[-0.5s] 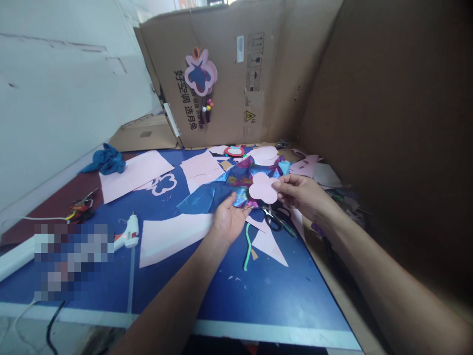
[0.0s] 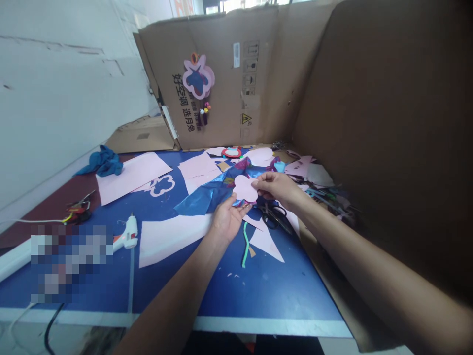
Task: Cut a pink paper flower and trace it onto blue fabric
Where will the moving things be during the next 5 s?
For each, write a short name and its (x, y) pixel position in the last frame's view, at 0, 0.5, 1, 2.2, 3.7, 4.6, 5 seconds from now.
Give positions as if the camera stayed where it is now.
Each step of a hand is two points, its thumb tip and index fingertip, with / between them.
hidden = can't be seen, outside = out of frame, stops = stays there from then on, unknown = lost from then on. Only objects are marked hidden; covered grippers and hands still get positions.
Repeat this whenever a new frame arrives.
pink paper flower: (245, 188) (237, 188) (235, 183) (250, 194) stops
left hand: (236, 192)/(240, 185) (232, 194)/(231, 185) (229, 191)/(228, 182) (243, 196)/(242, 187) stops
right hand: (248, 185)/(258, 185) (254, 184)/(259, 191) (254, 183)/(247, 193) (257, 192)/(264, 191) stops

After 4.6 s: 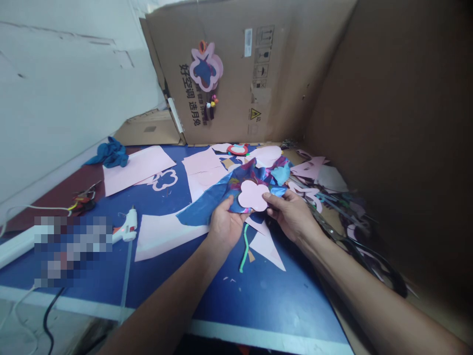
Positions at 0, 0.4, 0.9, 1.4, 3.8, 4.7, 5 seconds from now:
pink paper flower: (253, 195) (254, 195) (246, 192) (248, 193) (273, 207) (304, 195) (256, 248)
blue floral satin fabric: (232, 191) (232, 191) (229, 190) (230, 191) (118, 154) (215, 240) (209, 234)
left hand: (234, 193)/(240, 186) (242, 195)/(243, 187) (235, 194)/(234, 185) (237, 195)/(237, 186) (91, 117)/(91, 113) (238, 266)/(249, 250) (237, 271)/(235, 244)
right hand: (262, 193)/(268, 193) (262, 193)/(269, 192) (272, 183)/(275, 196) (265, 199)/(253, 191) (280, 206)/(286, 208) (309, 201)/(318, 203) (267, 244)/(270, 247)

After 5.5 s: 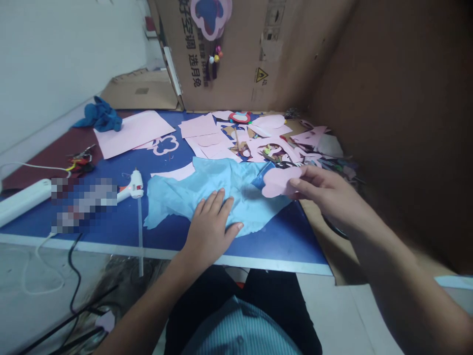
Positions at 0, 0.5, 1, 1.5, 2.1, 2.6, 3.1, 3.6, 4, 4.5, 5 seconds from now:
pink paper flower: (281, 182) (253, 203) (248, 208) (249, 208) (243, 213) (242, 212) (239, 215) stops
left hand: (237, 223)/(233, 201) (232, 226)/(226, 202) (229, 227)/(225, 203) (227, 227)/(224, 202) (225, 226)/(224, 202) (247, 240)/(251, 220) (246, 243)/(251, 221) (243, 242)/(249, 223) (239, 244)/(243, 223) (245, 199)/(241, 180) (219, 153)/(214, 150)
right hand: (284, 182)/(287, 186) (256, 200)/(260, 202) (253, 206)/(254, 201) (252, 206)/(253, 199) (250, 209)/(249, 201) (250, 209)/(248, 201) (249, 222)/(236, 207) (249, 234)/(240, 209) (250, 235)/(242, 210) (249, 234)/(240, 212) (249, 234)/(238, 210)

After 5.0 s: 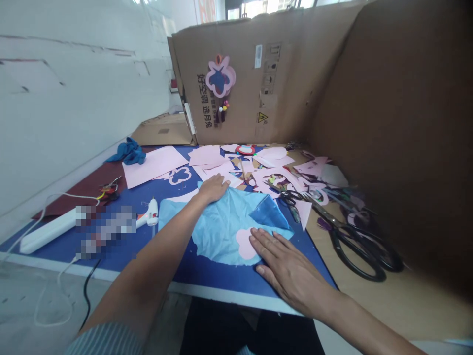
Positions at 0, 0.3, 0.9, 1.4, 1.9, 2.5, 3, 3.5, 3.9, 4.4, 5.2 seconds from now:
small black scissors: (287, 196) (287, 196) (287, 196) (287, 196) (287, 196) (287, 196) (287, 196) (287, 196) (287, 196) (291, 187) (296, 173)
small pink paper sheet: (205, 156) (205, 156) (205, 156) (205, 156) (205, 156) (201, 149) (199, 151) (196, 148) (199, 156) stops
left hand: (228, 182)/(224, 178) (225, 175)/(218, 169) (246, 171)/(243, 165) (268, 177)/(266, 168) (262, 157)/(258, 152) (225, 167)/(221, 162) (228, 166)/(218, 163) (218, 165)/(213, 153) (230, 188)/(234, 186) (237, 200)/(242, 203) (238, 199)/(243, 203)
right hand: (259, 267)/(247, 240) (260, 265)/(247, 238) (257, 262)/(245, 232) (254, 258)/(244, 229) (250, 239)/(243, 215) (248, 234)/(241, 216) (241, 231)/(236, 212) (240, 225)/(236, 207) (243, 222)/(239, 207) (269, 187)/(263, 181) (301, 170)/(302, 167)

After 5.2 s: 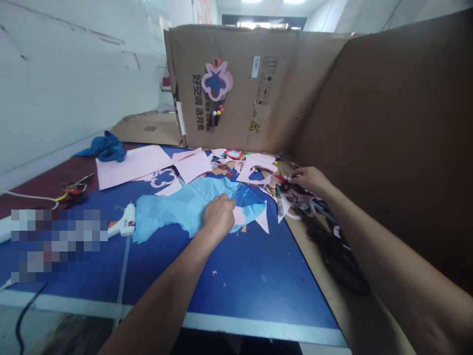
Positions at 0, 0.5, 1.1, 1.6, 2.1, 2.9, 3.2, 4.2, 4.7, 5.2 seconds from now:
pink paper with flower-shaped hole: (256, 174) (250, 170) (256, 179) (256, 179) (256, 179) (254, 179) (254, 180) (247, 157) (242, 167) (242, 167)
right hand: (291, 180)/(291, 178) (254, 185)/(249, 182) (261, 224)/(266, 222) (285, 228)/(282, 233) (302, 197)/(298, 193) (271, 197)/(263, 190) (303, 180)/(296, 176) (265, 176)/(266, 177) (263, 198)/(260, 191) (273, 169)/(272, 164)

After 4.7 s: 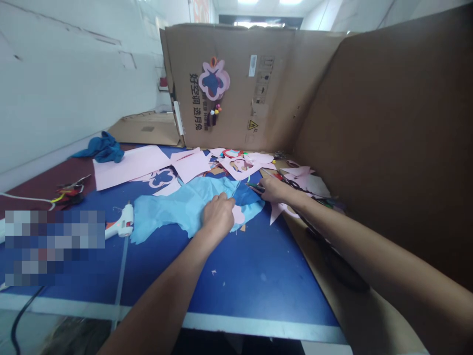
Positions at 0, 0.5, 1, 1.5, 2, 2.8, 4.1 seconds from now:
green pencil: hidden hidden (253, 168) (248, 187) (251, 190) (259, 186) (253, 242)
right hand: (262, 197)/(258, 191) (272, 168)/(270, 163) (258, 175)/(253, 174) (255, 197)/(252, 191) (256, 200)/(252, 190) (266, 189)/(265, 191) (262, 235)/(237, 237)

